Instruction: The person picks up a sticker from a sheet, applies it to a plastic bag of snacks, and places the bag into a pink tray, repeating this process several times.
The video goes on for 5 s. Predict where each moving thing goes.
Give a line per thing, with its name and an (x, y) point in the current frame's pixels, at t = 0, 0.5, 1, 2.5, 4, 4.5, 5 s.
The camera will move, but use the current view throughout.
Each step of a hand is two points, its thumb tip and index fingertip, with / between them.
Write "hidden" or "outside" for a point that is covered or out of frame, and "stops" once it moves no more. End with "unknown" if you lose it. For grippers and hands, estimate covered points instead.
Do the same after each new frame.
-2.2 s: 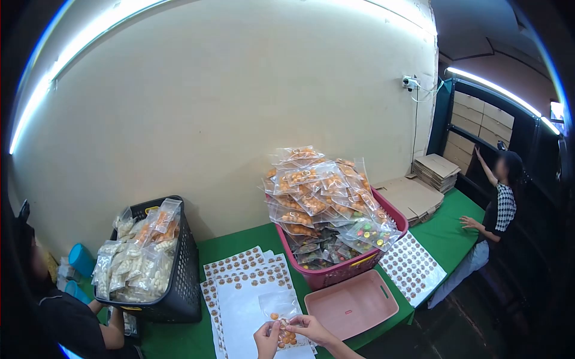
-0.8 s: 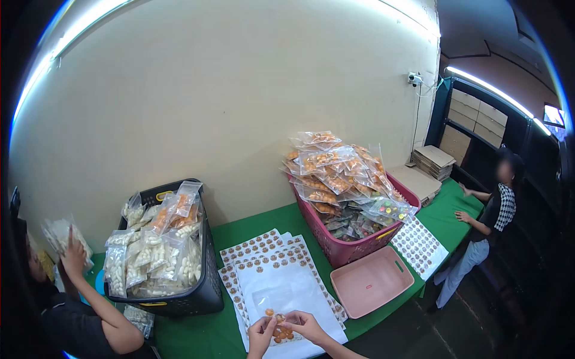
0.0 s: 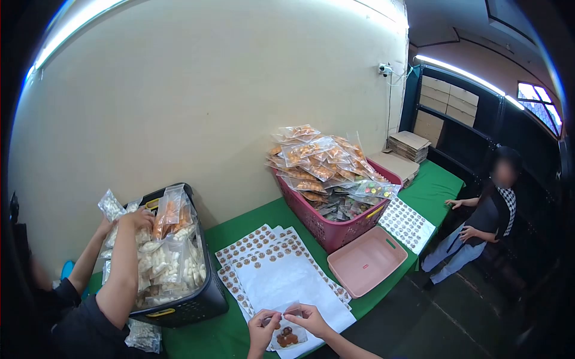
clear bag of orange snacks: (288, 330) (289, 332) (286, 331) (317, 288) (325, 260) (313, 250) (365, 160)
left hand: (278, 316)/(278, 315) (276, 316)/(276, 317) (269, 316)/(269, 315) (310, 276)/(309, 274) (328, 268)/(327, 268) (325, 264)/(327, 265) (300, 282)/(299, 281)
right hand: (287, 317)/(285, 314) (284, 315)/(281, 313) (287, 316)/(286, 314) (315, 272)/(316, 273) (350, 262)/(348, 268) (338, 254)/(331, 243) (383, 163)/(381, 159)

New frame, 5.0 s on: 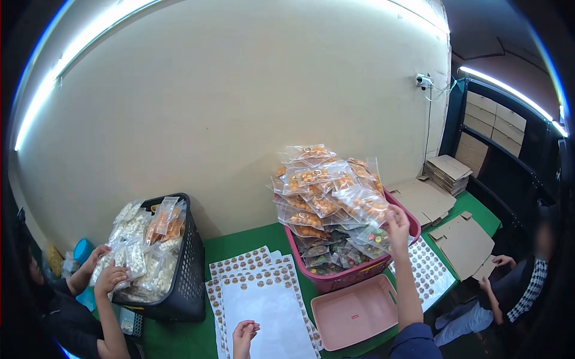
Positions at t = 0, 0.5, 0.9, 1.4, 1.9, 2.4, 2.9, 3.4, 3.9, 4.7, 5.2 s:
clear bag of orange snacks: (366, 205) (403, 196) (404, 197) (396, 192) (387, 196) hidden hidden hidden hidden hidden hidden
clear bag of orange snacks: (165, 216) (165, 216) (165, 216) (165, 216) (165, 216) (165, 216) (165, 216) (165, 216) (163, 218) (176, 247) (226, 276)
left hand: (251, 326)/(253, 324) (250, 325)/(252, 323) (251, 326)/(253, 323) (252, 326)/(254, 324) (251, 328)/(253, 327) (260, 336)/(262, 333) (203, 348)/(205, 346) (157, 345)/(159, 343) (137, 354)/(139, 353) (179, 337)/(182, 335) (194, 336)/(198, 333)
right hand: (388, 212)/(389, 206) (415, 206)/(419, 203) (416, 209)/(421, 206) (401, 201)/(406, 198) (395, 203)/(401, 191) (312, 278)/(306, 270) (212, 290)/(209, 288) (142, 245)/(143, 242) (148, 235)/(150, 231) (170, 269)/(176, 257) (229, 297)/(237, 286)

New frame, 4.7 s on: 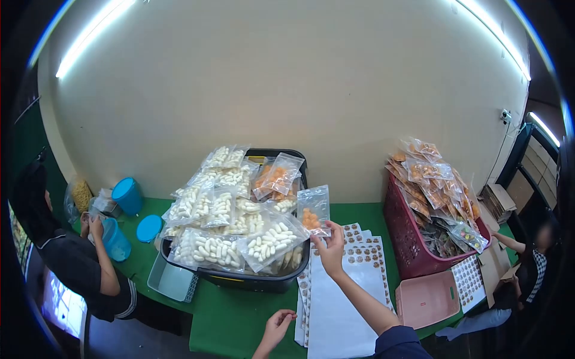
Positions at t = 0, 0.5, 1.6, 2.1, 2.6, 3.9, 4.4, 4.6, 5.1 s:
clear bag of orange snacks: (314, 211) (353, 248) (328, 312) (336, 314) (344, 312) (323, 296) (327, 285) (331, 279) (326, 278)
round brown sticker: hidden hidden (342, 252) (342, 252) (344, 258) (362, 291) (341, 281) (344, 281) (328, 281)
left hand: (291, 316)/(293, 313) (315, 314)/(315, 310) (333, 319)/(329, 316) (339, 321)/(334, 317) (350, 320)/(343, 315) (324, 304)/(324, 302) (327, 290)/(326, 286) (330, 286)/(329, 280) (319, 282)/(323, 278)
right hand: (316, 236)/(325, 223) (364, 270)/(370, 260) (339, 262)/(339, 259) (337, 264)/(338, 257) (340, 262)/(339, 258) (365, 291)/(362, 288) (348, 279)/(347, 275) (349, 280)/(348, 273) (334, 279)/(337, 268)

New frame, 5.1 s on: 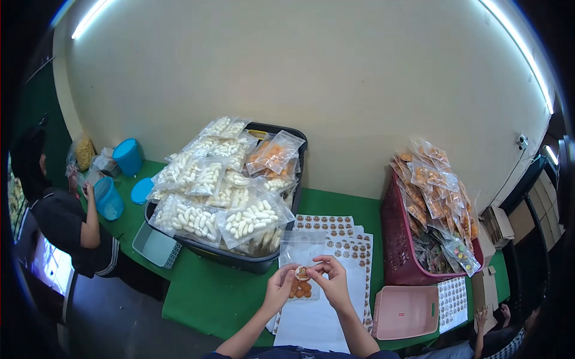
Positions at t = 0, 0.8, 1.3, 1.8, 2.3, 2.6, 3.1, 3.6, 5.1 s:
clear bag of orange snacks: (302, 268) (274, 303) (248, 313) (273, 312) (300, 306) (333, 307) (335, 303) (317, 298) (269, 330)
round brown sticker: (303, 273) (276, 311) (249, 319) (272, 316) (299, 310) (333, 309) (335, 308) (316, 302) hidden
left hand: (293, 272)/(299, 268) (273, 316)/(272, 306) (243, 315)/(247, 312) (269, 319)/(271, 315) (296, 306)/(297, 307) (329, 310)/(327, 303) (331, 311)/(332, 301) (310, 299)/(312, 299) (271, 322)/(274, 320)
right hand: (309, 272)/(315, 261) (276, 311)/(280, 298) (254, 319)/(253, 318) (277, 310)/(275, 314) (302, 311)/(300, 307) (339, 313)/(337, 311) (342, 308)/(339, 307) (321, 303)/(320, 302) (277, 337)/(281, 333)

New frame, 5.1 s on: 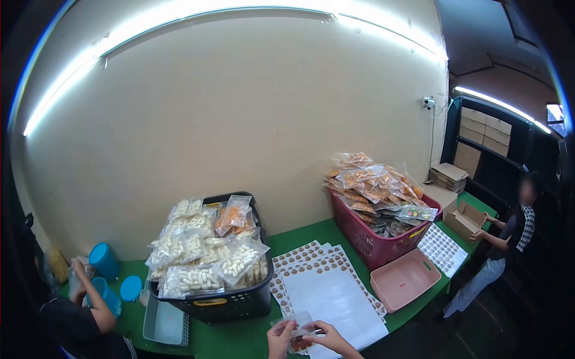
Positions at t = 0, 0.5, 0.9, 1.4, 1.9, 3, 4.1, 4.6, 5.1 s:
clear bag of orange snacks: (296, 333) (304, 337) (301, 329) (300, 323) (298, 309) (384, 289) (325, 305) (318, 307) (307, 305)
round brown sticker: hidden hidden hidden hidden hidden hidden (329, 298) (319, 302) (308, 304)
left hand: (292, 324)/(294, 323) (305, 329)/(306, 327) (288, 326)/(293, 324) (279, 320)/(288, 316) (300, 310)/(297, 304) (386, 277)/(389, 277) (321, 308)/(325, 305) (321, 314)/(326, 318) (315, 323)/(318, 330)
right hand: (305, 335)/(306, 332) (311, 327)/(311, 326) (304, 319)/(305, 318) (309, 310)/(304, 309) (306, 308)/(299, 304) (393, 270)/(387, 273) (356, 301)/(356, 306) (332, 312)/(335, 320) (322, 317)/(324, 326)

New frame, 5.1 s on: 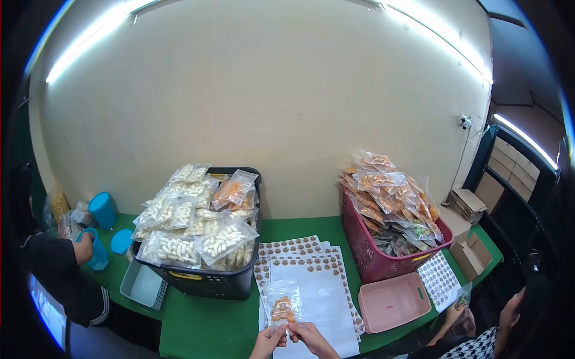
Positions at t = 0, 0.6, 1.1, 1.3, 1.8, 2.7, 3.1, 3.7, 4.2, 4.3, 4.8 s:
clear bag of orange snacks: (282, 305) (293, 302) (336, 288) (367, 277) (441, 189) (424, 197) stops
round brown sticker: (282, 306) (297, 303) (345, 290) (379, 277) hidden hidden hidden hidden hidden hidden hidden
left hand: (283, 328)/(284, 335) (294, 314)/(295, 319) (342, 298)/(341, 299) (353, 289)/(353, 290) (294, 326)/(295, 323) (318, 314)/(320, 314) (329, 306)/(330, 305) (241, 317)/(240, 312) (206, 325)/(207, 321) (199, 327)/(201, 323) (195, 327)/(196, 323)
right hand: (291, 324)/(291, 334) (309, 315)/(304, 321) (354, 296)/(351, 287) (388, 286)/(387, 275) (447, 200)/(450, 194) (424, 225)/(426, 208) (378, 273)/(363, 269) (307, 262)/(300, 257) (235, 207)/(237, 200) (232, 207)/(235, 201) (236, 202)/(234, 202)

